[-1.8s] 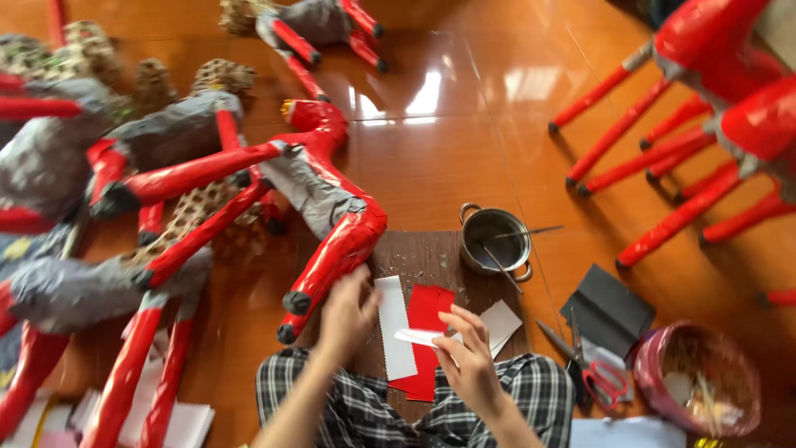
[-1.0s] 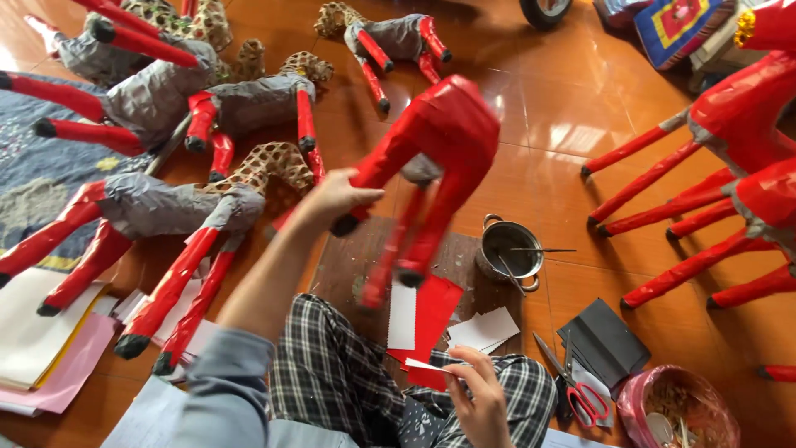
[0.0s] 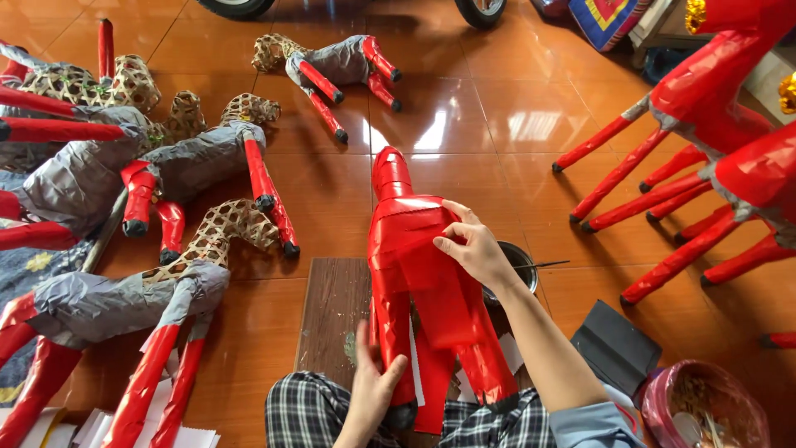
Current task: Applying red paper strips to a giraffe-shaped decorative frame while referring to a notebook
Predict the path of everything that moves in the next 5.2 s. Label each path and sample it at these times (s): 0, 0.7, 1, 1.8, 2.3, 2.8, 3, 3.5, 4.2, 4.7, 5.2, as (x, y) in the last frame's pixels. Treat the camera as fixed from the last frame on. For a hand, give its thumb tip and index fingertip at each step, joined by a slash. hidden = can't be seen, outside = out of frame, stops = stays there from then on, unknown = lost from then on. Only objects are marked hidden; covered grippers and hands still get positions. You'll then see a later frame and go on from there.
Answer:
red paper-covered giraffe figure: (413, 243) (419, 237) (424, 235) (430, 242) (435, 238) (433, 238) (432, 238) (426, 245) (418, 237) (392, 222) (378, 220)
red paper strip with white back: (442, 292) (437, 284) (437, 282) (439, 281) (437, 267) (435, 263) (437, 266) (435, 273) (419, 263) (392, 247) (367, 243)
left hand: (403, 357)/(361, 322) (420, 270)/(414, 241) (425, 274)/(421, 243) (425, 303)/(420, 253) (428, 283)/(425, 282) (426, 284)/(421, 291) (427, 284)/(423, 293) (421, 286)/(419, 293) (408, 311)/(405, 306) (392, 302)/(397, 304) (384, 300)/(396, 306)
right hand: (435, 240)/(441, 249) (437, 242)/(452, 236) (434, 267)/(428, 242) (446, 296)/(443, 280) (445, 276)/(449, 281) (437, 281)/(442, 293) (457, 284)/(464, 294) (422, 297)/(421, 282) (415, 279)/(413, 280) (394, 255)/(393, 252) (388, 249)/(390, 244)

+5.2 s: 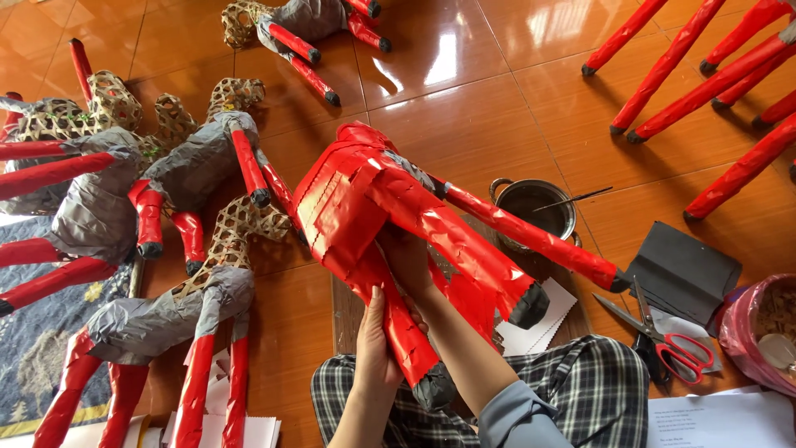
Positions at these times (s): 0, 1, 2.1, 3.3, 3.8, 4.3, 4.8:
red paper-covered giraffe figure: (358, 199) (360, 199) (350, 204) (388, 268) (382, 206) (436, 233) (434, 221)
left hand: (377, 289)/(395, 290) (376, 290)/(385, 289) (374, 297)/(377, 276) (404, 325)/(380, 309) (358, 335)/(331, 320) (372, 339)/(360, 325) (367, 349)/(335, 321)
right hand: (377, 228)/(378, 222) (378, 225)/(382, 219) (376, 241)/(377, 240) outside/(438, 402) (467, 305)/(485, 287) (473, 304)/(481, 295) (465, 324)/(474, 316)

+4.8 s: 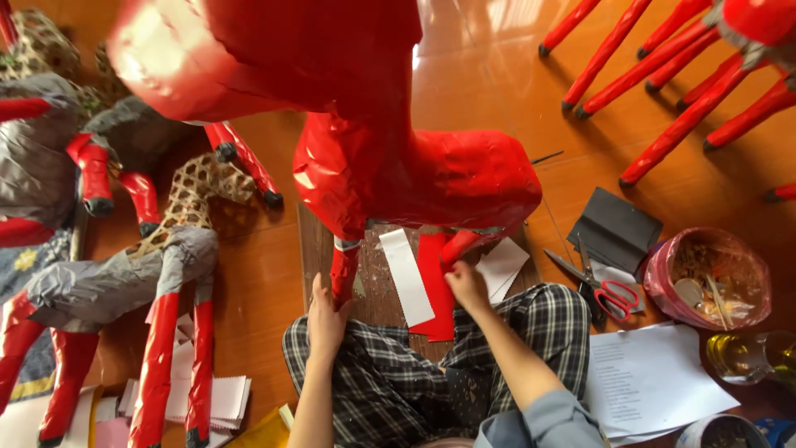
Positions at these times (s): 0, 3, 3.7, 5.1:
red paper-covered giraffe figure: (417, 174) outside (747, 179) (747, 179)
grey woven giraffe frame with red legs: (118, 276) (118, 276) (92, 298) (155, 103)
left hand: (349, 300)/(317, 274) (325, 293)/(323, 286) (178, 340)/(171, 341) outside/(125, 418)
right hand: (441, 276)/(449, 269) (633, 224)/(661, 205) (466, 296)/(462, 293) (431, 241)/(412, 229)

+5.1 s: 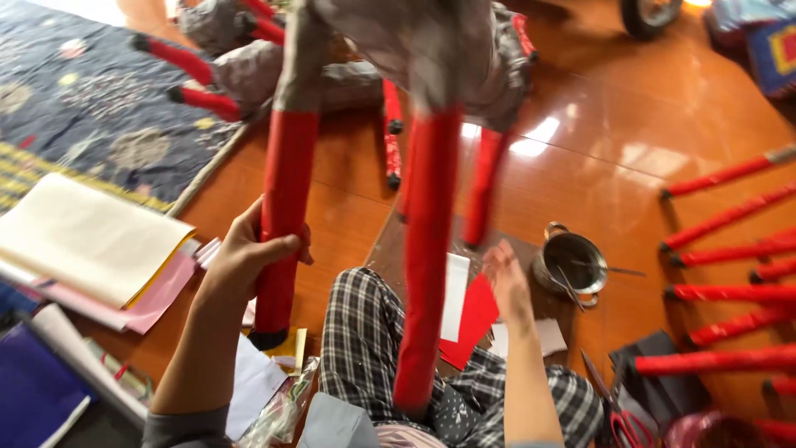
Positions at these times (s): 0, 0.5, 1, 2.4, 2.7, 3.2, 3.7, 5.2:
grey woven giraffe frame with red legs: (404, 56) (485, 89) (494, 98) (384, 154) stops
red paper strip with white back: (455, 296) (455, 296) (455, 296) (456, 298) (447, 299) (449, 292) (448, 296) (454, 319)
thin glue brush: (609, 269) (609, 269) (609, 269) (609, 269) (609, 269) (609, 269) (609, 269) (491, 298)
left hand: (311, 246)/(303, 207) (329, 223)/(334, 214) (322, 250)/(327, 245) (387, 291)/(395, 300) (447, 327)/(446, 320) (439, 310)/(441, 325) (444, 322)/(443, 324) (454, 332)/(449, 331)
right hand: (513, 255)/(500, 242) (537, 304)/(505, 275) (440, 266)/(476, 237) (452, 340)/(450, 342) (444, 345)/(450, 341) (452, 326)/(457, 336) (462, 331)/(461, 338) (494, 334)/(491, 311)

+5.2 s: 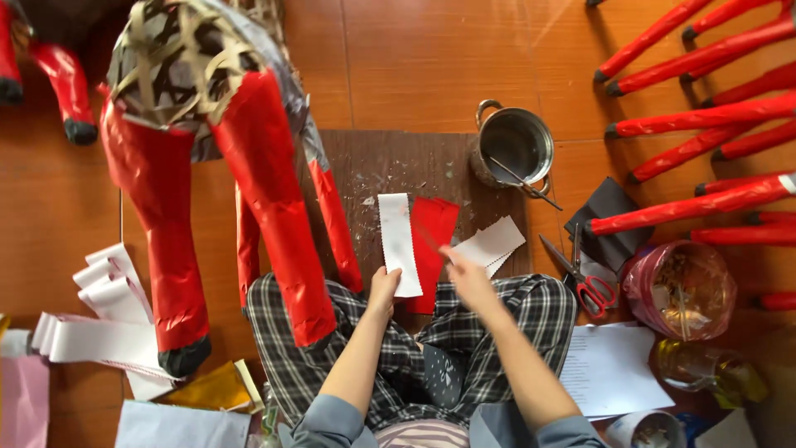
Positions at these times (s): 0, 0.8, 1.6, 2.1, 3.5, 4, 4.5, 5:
grey woven giraffe frame with red legs: (205, 81) (205, 81) (205, 81) (205, 81) (205, 81) (205, 81) (205, 81) (249, 69)
red paper strip with white back: (398, 244) (397, 242) (391, 245) (393, 247) (382, 293) (206, 115) (243, 124) (251, 125)
thin glue brush: (433, 243) (412, 313) (393, 223) (417, 224) (523, 177) stops
left hand: (403, 270)/(398, 266) (393, 275)/(388, 275) (394, 278)/(388, 276) (394, 275)/(389, 275) (370, 362)/(355, 359) (31, 176)/(71, 179) (115, 150)/(128, 152) (142, 143)/(147, 137)
right hand: (448, 275)/(436, 250) (442, 354)/(428, 333) (413, 257)/(404, 238) (435, 263)/(425, 238) (413, 283)/(409, 282) (273, 110)/(267, 125) (300, 118)/(299, 133) (295, 127)/(293, 122)

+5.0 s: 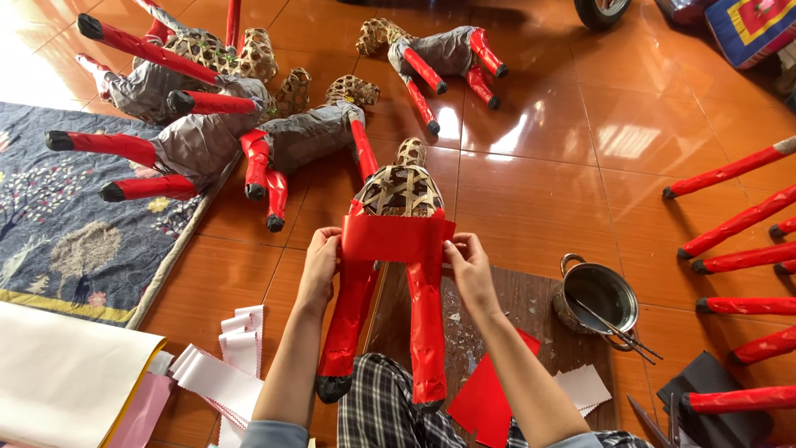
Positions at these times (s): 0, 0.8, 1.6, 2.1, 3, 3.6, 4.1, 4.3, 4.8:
grey woven giraffe frame with red legs: (398, 205) (396, 214) (374, 309) stops
red paper strip with white back: (397, 239) (405, 249) (383, 207) (383, 207) (383, 207) hidden hidden hidden hidden
handwritten notebook: outside outside outside outside (288, 444) outside outside (358, 447) outside
left hand: (341, 236)/(342, 234) (388, 251)/(417, 265) outside/(276, 446) outside outside outside outside outside outside
right hand: (444, 242)/(442, 240) (445, 280)/(436, 270) (475, 410)/(470, 397) (475, 415)/(473, 410) outside outside outside outside outside

